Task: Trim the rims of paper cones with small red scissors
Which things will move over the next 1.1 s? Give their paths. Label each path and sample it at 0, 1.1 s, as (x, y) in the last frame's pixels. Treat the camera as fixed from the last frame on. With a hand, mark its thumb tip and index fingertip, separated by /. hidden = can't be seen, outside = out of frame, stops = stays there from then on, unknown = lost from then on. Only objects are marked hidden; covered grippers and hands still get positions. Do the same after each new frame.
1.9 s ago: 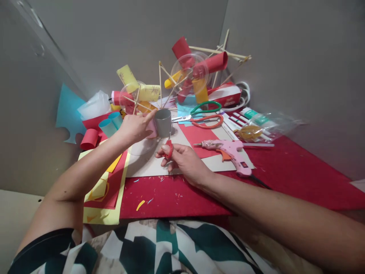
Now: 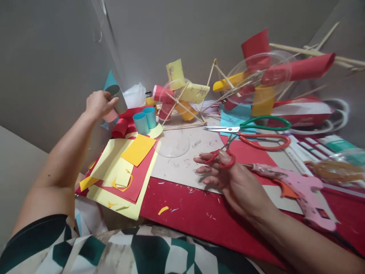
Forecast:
pink paper cone: (109, 114) (130, 123)
gray paper cone: (117, 100) (138, 109)
small red scissors: (223, 151) (213, 157)
left hand: (117, 100)/(112, 105) (139, 115)/(135, 110)
right hand: (216, 151)/(204, 157) (208, 157)/(195, 166)

